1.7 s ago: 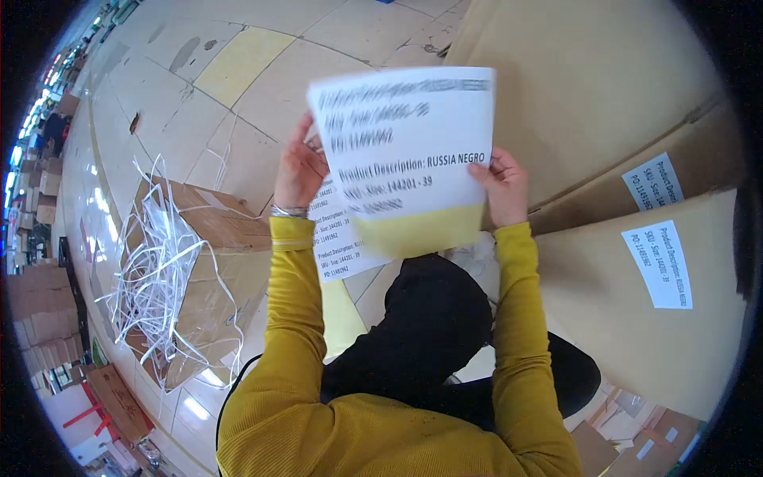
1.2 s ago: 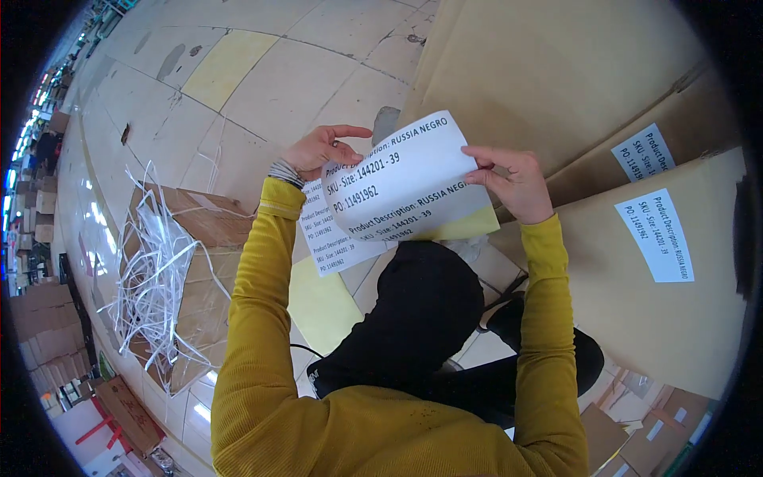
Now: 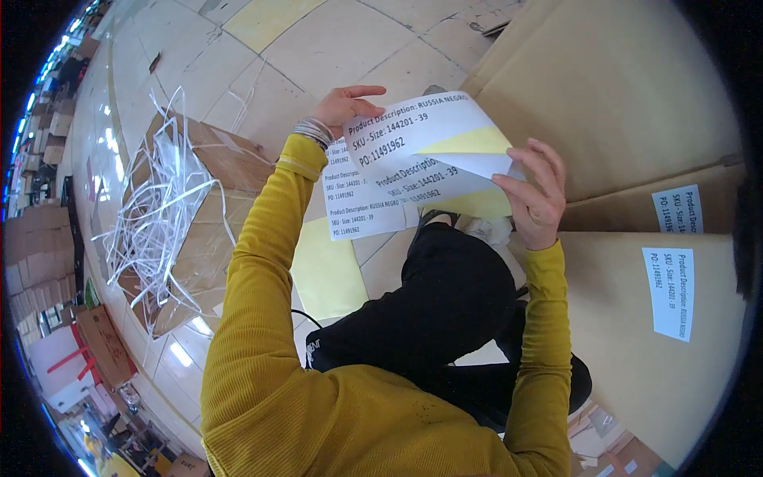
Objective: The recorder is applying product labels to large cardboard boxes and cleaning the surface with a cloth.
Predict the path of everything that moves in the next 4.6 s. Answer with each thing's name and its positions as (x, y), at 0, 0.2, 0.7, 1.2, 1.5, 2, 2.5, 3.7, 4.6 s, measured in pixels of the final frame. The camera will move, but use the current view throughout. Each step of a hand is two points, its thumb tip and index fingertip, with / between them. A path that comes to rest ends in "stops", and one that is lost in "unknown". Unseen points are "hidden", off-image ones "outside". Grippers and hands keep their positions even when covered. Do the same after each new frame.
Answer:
label sheet with yellow backing: (435, 149) (429, 142) (430, 149) (485, 161) stops
white product label: (435, 176) (439, 168) (437, 171) (582, 98) (613, 84) (610, 77) stops
white product label: (405, 125) (400, 121) (375, 129) (365, 130) (360, 130) (351, 131) stops
crumpled white cloth: (486, 231) (486, 231) (486, 231) (486, 231) (486, 231) (486, 231) (486, 231) (537, 108) (523, 4)
left hand: (378, 111)/(385, 93) (374, 108)/(378, 92) (348, 138)/(346, 122) (519, 32)/(522, 26) (572, 29)/(566, 25) (566, 23)/(558, 18) (571, 21)/(561, 18) (534, 139)/(524, 92) (564, 35)/(546, 14)
right hand: (502, 184)/(498, 178) (506, 189)/(503, 185) (539, 185)/(545, 181) (650, 156)/(655, 155) (662, 139)/(669, 141) (660, 127)/(669, 133) (660, 126)/(669, 131) (525, 154)/(540, 128) (608, 312)/(623, 299)

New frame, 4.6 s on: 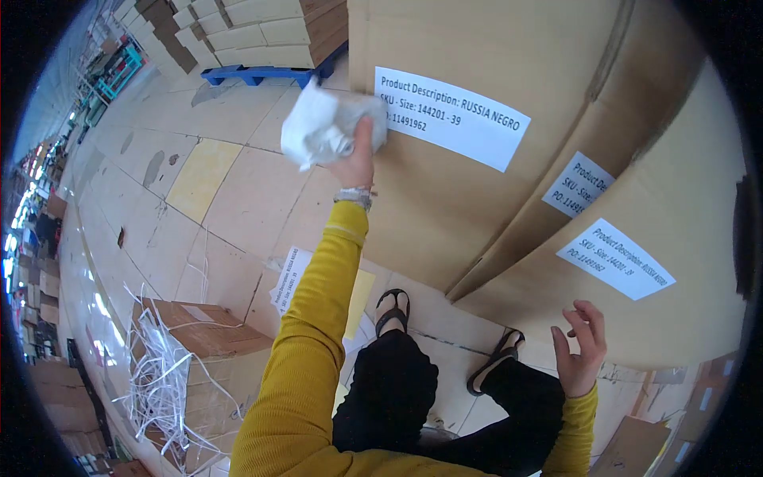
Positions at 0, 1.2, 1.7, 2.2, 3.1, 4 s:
label sheet with yellow backing: (355, 298) (355, 298) (355, 298) (355, 298) (335, 295) (319, 320)
white product label: (451, 117) (451, 117) (450, 119) (488, 146) (572, 225) (572, 225)
white product label: (290, 280) (290, 280) (290, 280) (290, 280) (341, 266) (364, 257)
crumpled white cloth: (328, 125) (339, 119) (361, 276) (436, 293) (432, 299) (432, 299)
large flattened cardboard box: (471, 101) (471, 101) (482, 101) (559, 142) (618, 187) (618, 187)
left hand: (377, 123)/(362, 109) (385, 127)/(357, 106) (382, 291)/(371, 281) (424, 317)/(417, 304) (363, 300)/(350, 284) (314, 344)/(309, 311)
right hand: (559, 333)/(566, 314) (532, 325)/(535, 310) (376, 86)/(361, 63) unknown

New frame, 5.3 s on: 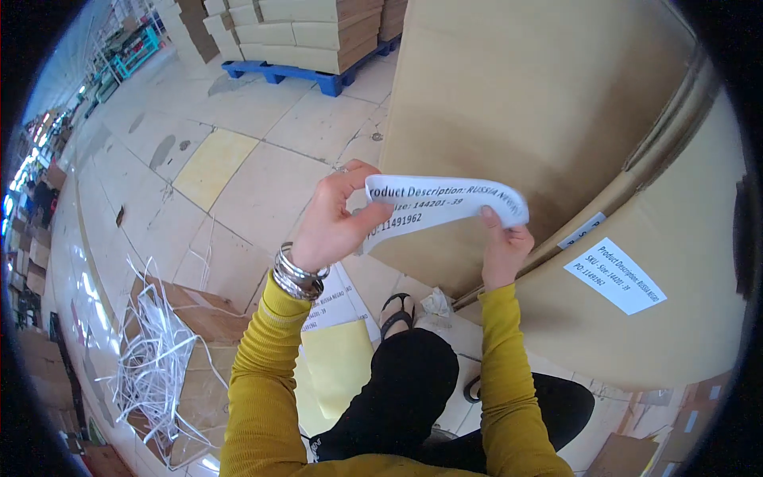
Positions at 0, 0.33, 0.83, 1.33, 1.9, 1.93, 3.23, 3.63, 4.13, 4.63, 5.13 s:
white product label: (441, 203) (463, 139) (461, 120) (461, 119) hidden hidden (580, 193) stops
crumpled white cloth: (435, 305) (435, 305) (435, 305) (435, 305) (435, 305) (435, 305) (408, 96) (493, 146) (498, 167) (462, 109) (357, 73)
left hand: (384, 205)/(387, 190) (409, 111)/(406, 104) (410, 87)/(403, 79) (411, 86)/(390, 62) (388, 109)/(362, 90) (381, 122)/(356, 104) (471, 111)/(440, 95) (492, 146)/(490, 115) (498, 168)/(489, 138) (485, 122)/(469, 100) (379, 95)/(357, 81)
right hand: (483, 210)/(492, 201) (514, 166)/(519, 169) (506, 144)/(518, 156) (504, 142)/(516, 154) (471, 189)/(490, 195) (456, 217)/(474, 216) (553, 335)/(551, 319) (544, 329)/(544, 315) (544, 337)/(549, 326) (538, 341)/(543, 328) (552, 345)/(556, 335)

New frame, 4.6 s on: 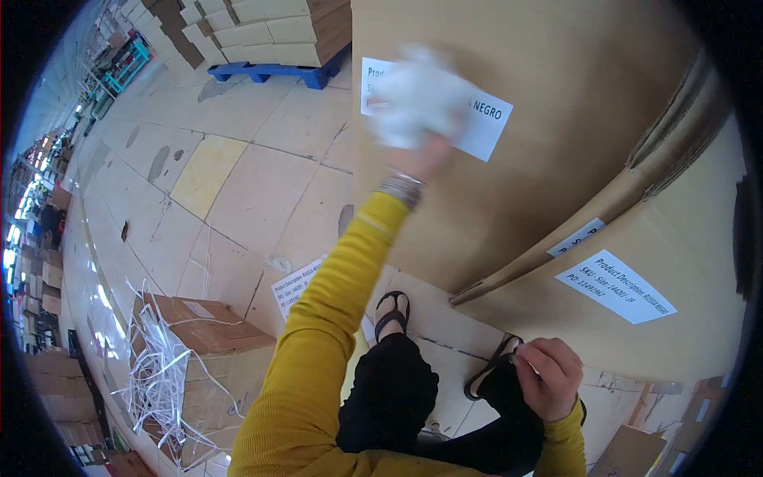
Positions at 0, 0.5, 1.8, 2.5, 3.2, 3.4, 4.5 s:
label sheet with yellow backing: (355, 358) (355, 358) (355, 358) (346, 376) (328, 408) stops
label sheet with yellow backing: (298, 290) (298, 290) (298, 290) (298, 290) (256, 338) (264, 335) (316, 303)
white product label: hidden hidden hidden (350, 330) (352, 335) (349, 335) (382, 310)
crumpled white cloth: (417, 99) (303, 75) (416, 291) (430, 319) stops
left hand: (453, 109)/(433, 86) (337, 93)/(312, 80) (433, 305)/(427, 293) (313, 357)/(298, 352) (324, 336)/(302, 338) (318, 340)/(299, 339) (318, 282)/(318, 268)
right hand: (522, 360)/(526, 349) (541, 361)/(544, 352) (523, 346)/(518, 332) (525, 341)/(520, 327) (523, 341)/(518, 327) (523, 343)/(518, 329) (407, 288)/(397, 245)

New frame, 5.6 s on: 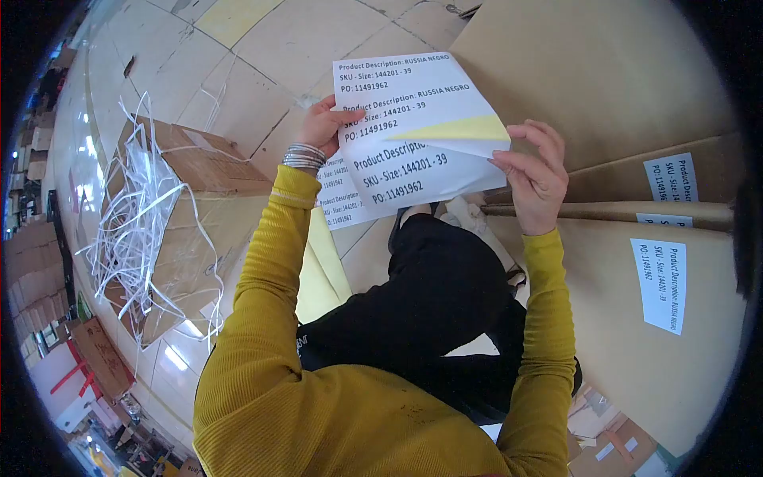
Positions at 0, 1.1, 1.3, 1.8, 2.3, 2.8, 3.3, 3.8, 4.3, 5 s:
label sheet with yellow backing: (415, 129) (384, 177) (384, 177) (384, 177) (384, 177) (384, 177) (384, 177) (384, 177) (384, 177) hidden
white product label: (429, 171) (568, 48) (577, 34) (572, 23) (573, 23) (591, 56) (578, 36) (578, 36) (578, 36) hidden
crumpled white cloth: (465, 215) (465, 215) (465, 215) (465, 215) (465, 215) (465, 215) (457, 210) outside (596, 8) (631, 63)
left hand: (362, 113)/(361, 98) outside outside outside outside outside (434, 204)/(439, 177) (569, 25)/outside (606, 38)/(591, 2) (633, 129)/(640, 95)
right hand: (496, 161)/(499, 153) (645, 104)/(652, 104) (643, 84)/(654, 86) (635, 68)/(646, 71) (635, 69)/(647, 72) (631, 80)/(654, 90) (456, 215)/(468, 201) (573, 203)/(609, 163) (572, 291)/(594, 272) (600, 300)/(624, 288)

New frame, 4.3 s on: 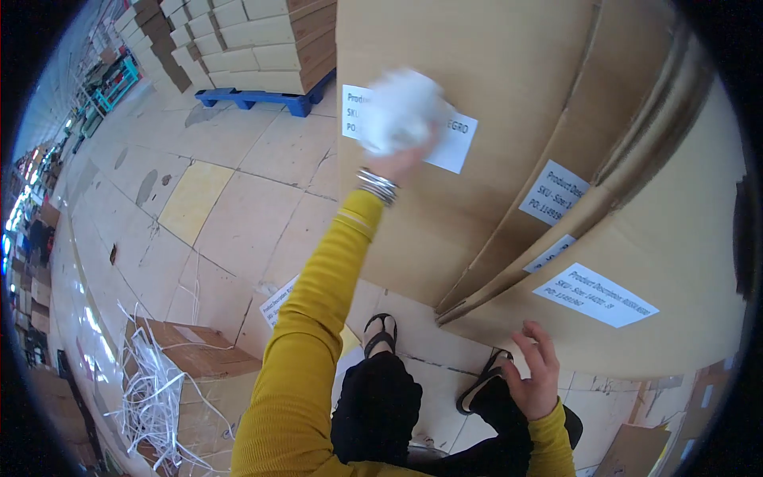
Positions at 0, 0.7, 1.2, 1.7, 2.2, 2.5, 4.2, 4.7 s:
crumpled white cloth: (399, 113) (570, 212) hidden hidden hidden hidden hidden hidden
left hand: (427, 129)/(402, 104) (486, 192)/(477, 156) (519, 337)/(522, 322) (512, 350)/(513, 343) (528, 425)/(527, 413) (509, 464)/(507, 461) unknown
right hand: (507, 362)/(514, 338) (534, 355)/(550, 332) (559, 329)/(569, 322) (558, 446)/(570, 437) outside/(564, 476) outside/(564, 475) unknown

